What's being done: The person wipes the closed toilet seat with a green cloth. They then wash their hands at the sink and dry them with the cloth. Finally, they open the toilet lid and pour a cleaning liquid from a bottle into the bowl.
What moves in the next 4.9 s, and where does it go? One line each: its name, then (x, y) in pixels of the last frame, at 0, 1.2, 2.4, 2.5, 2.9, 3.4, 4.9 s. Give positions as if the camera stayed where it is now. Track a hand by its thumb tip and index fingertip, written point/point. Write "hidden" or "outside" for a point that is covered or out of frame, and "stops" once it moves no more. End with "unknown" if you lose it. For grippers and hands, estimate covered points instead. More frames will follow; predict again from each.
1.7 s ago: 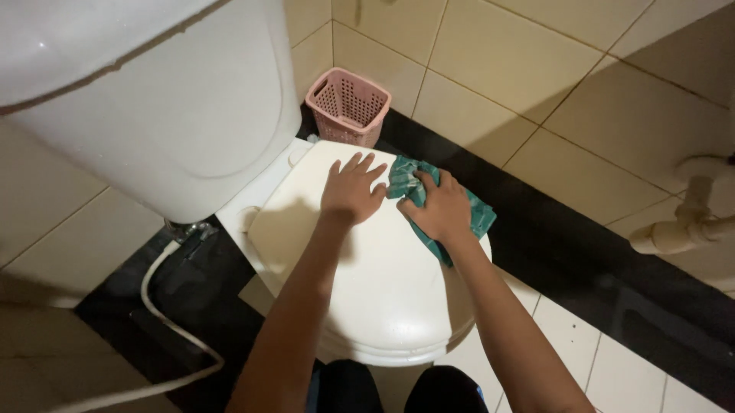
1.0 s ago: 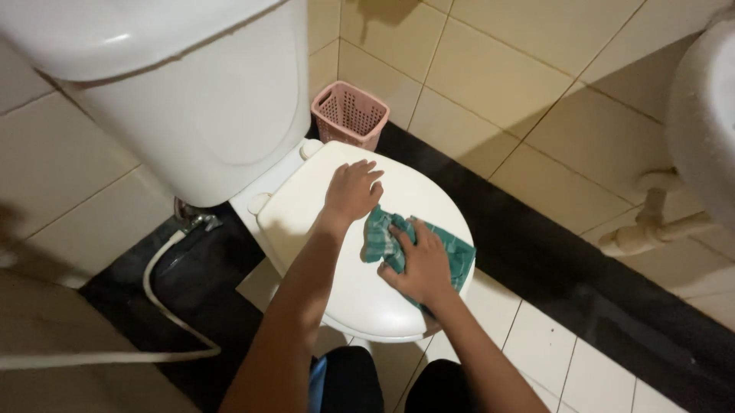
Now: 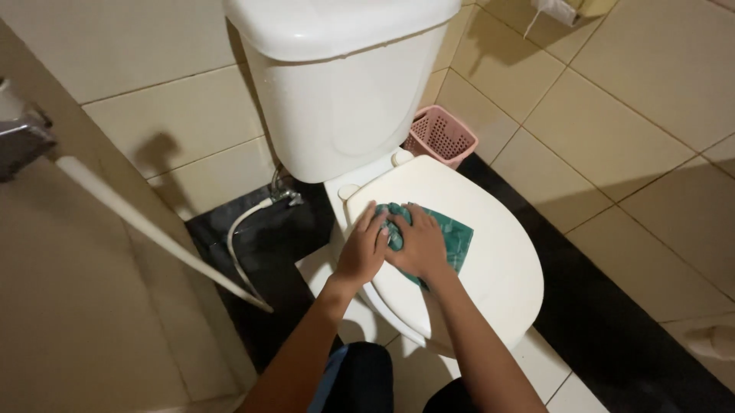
green checked cloth: (431, 239) (412, 237) (409, 238) (408, 237) (404, 238) (396, 224) (399, 219)
left hand: (385, 231)/(383, 210) (414, 271)/(411, 211) (413, 263)/(401, 220) (412, 263)/(400, 222) (411, 260)/(399, 228) (404, 246)/(390, 215) (407, 239)/(390, 210)
right hand: (384, 245)/(393, 217) (417, 288)/(439, 223) (420, 275)/(432, 228) (417, 275)/(432, 228) (412, 272)/(432, 249) (404, 256)/(421, 230) (401, 251)/(420, 211)

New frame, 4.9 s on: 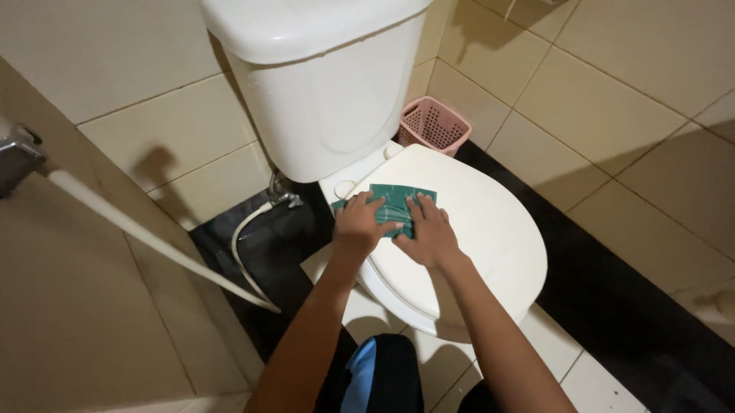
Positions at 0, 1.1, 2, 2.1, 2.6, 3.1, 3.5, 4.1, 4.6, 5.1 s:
green checked cloth: (392, 209) (474, 240) (466, 243) (467, 240) (454, 263) (433, 308) (508, 238) outside outside outside
left hand: (400, 228)/(382, 200) (478, 262)/(469, 226) (472, 266)/(467, 231) (472, 264)/(466, 230) (454, 290)/(450, 256) (421, 327)/(428, 296) (487, 271)/(503, 230) outside outside outside
right hand: (396, 240)/(413, 199) (472, 276)/(497, 243) (472, 275)/(495, 237) (472, 273)/(491, 237) (450, 301)/(473, 269) (447, 335)/(453, 307) (528, 285)/(542, 250) outside outside outside

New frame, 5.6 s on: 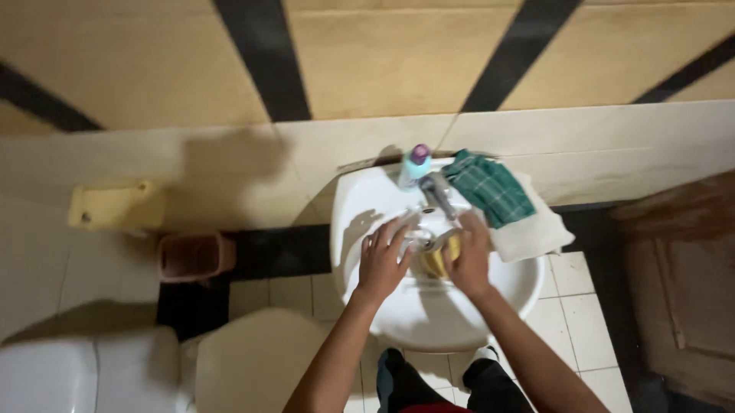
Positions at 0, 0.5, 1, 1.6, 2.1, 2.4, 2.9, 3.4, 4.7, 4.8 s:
left hand: (408, 252)/(405, 228) (352, 275)/(327, 249) (348, 275)/(327, 248) (348, 276)/(328, 250) (349, 272)/(331, 240) (363, 256)/(346, 224) (411, 265)/(401, 230) (457, 276)/(456, 248) (467, 295)/(472, 262) (466, 295)/(471, 263)
right hand: (444, 246)/(452, 222) (362, 266)/(335, 246) (352, 258)/(330, 245) (352, 260)/(331, 246) (355, 265)/(337, 243) (367, 256)/(355, 230) (426, 261)/(414, 234) (483, 277)/(473, 248) (482, 303)/(482, 273) (481, 303)/(483, 273)

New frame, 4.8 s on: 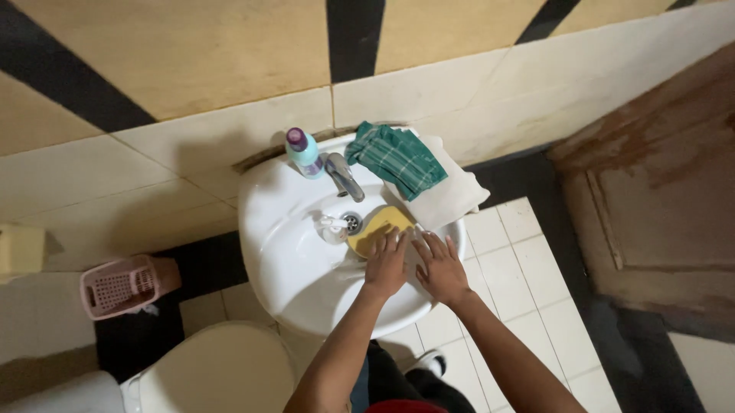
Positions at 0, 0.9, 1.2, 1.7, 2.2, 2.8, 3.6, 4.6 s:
left hand: (404, 265)/(403, 232) (370, 319)/(354, 295) (341, 319)/(330, 295) (292, 326)/(297, 300) (281, 312)/(289, 297) (283, 309)/(292, 298) (280, 309)/(292, 297) (319, 313)/(330, 282)
right hand: (418, 270)/(415, 240) (395, 334)/(387, 307) (376, 336)/(370, 309) (312, 333)/(307, 309) (298, 327)/(297, 304) (304, 323)/(304, 303) (302, 325)/(300, 303) (334, 314)/(343, 283)

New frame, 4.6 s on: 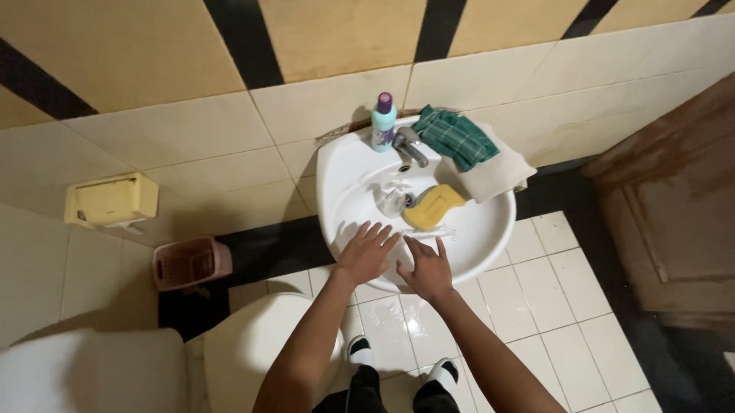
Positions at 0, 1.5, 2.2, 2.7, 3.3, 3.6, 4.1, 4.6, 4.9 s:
left hand: (385, 262)/(397, 234) (477, 237)/(479, 207) (477, 193)/(491, 165) (473, 189)/(486, 164) (479, 191)/(488, 163) (478, 178)/(487, 148) (449, 184)/(453, 152) (470, 185)/(479, 153) (521, 187)/(540, 157)
right hand: (400, 264)/(408, 237) (485, 243)/(483, 214) (490, 209)/(501, 175) (487, 209)/(497, 179) (487, 203)/(497, 177) (485, 181)/(501, 156) (457, 183)/(458, 154) (473, 190)/(478, 160) (524, 192)/(538, 163)

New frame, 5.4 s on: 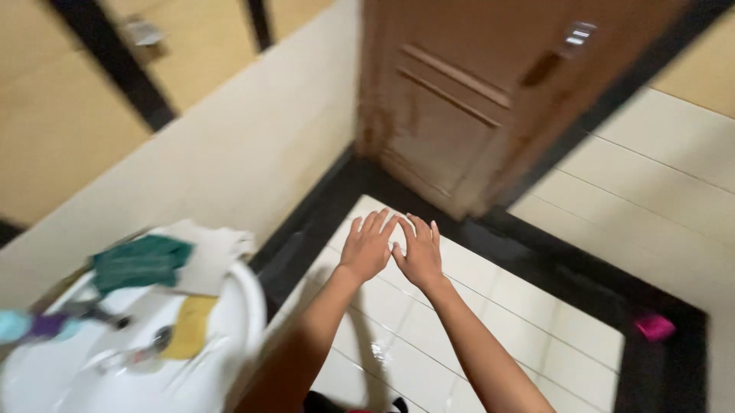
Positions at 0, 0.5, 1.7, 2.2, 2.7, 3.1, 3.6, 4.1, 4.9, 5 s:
left hand: (385, 248)/(394, 216) (529, 323)/(557, 300) outside outside outside outside outside outside outside outside
right hand: (394, 246)/(399, 219) (535, 326)/(554, 305) outside outside outside outside outside outside outside outside

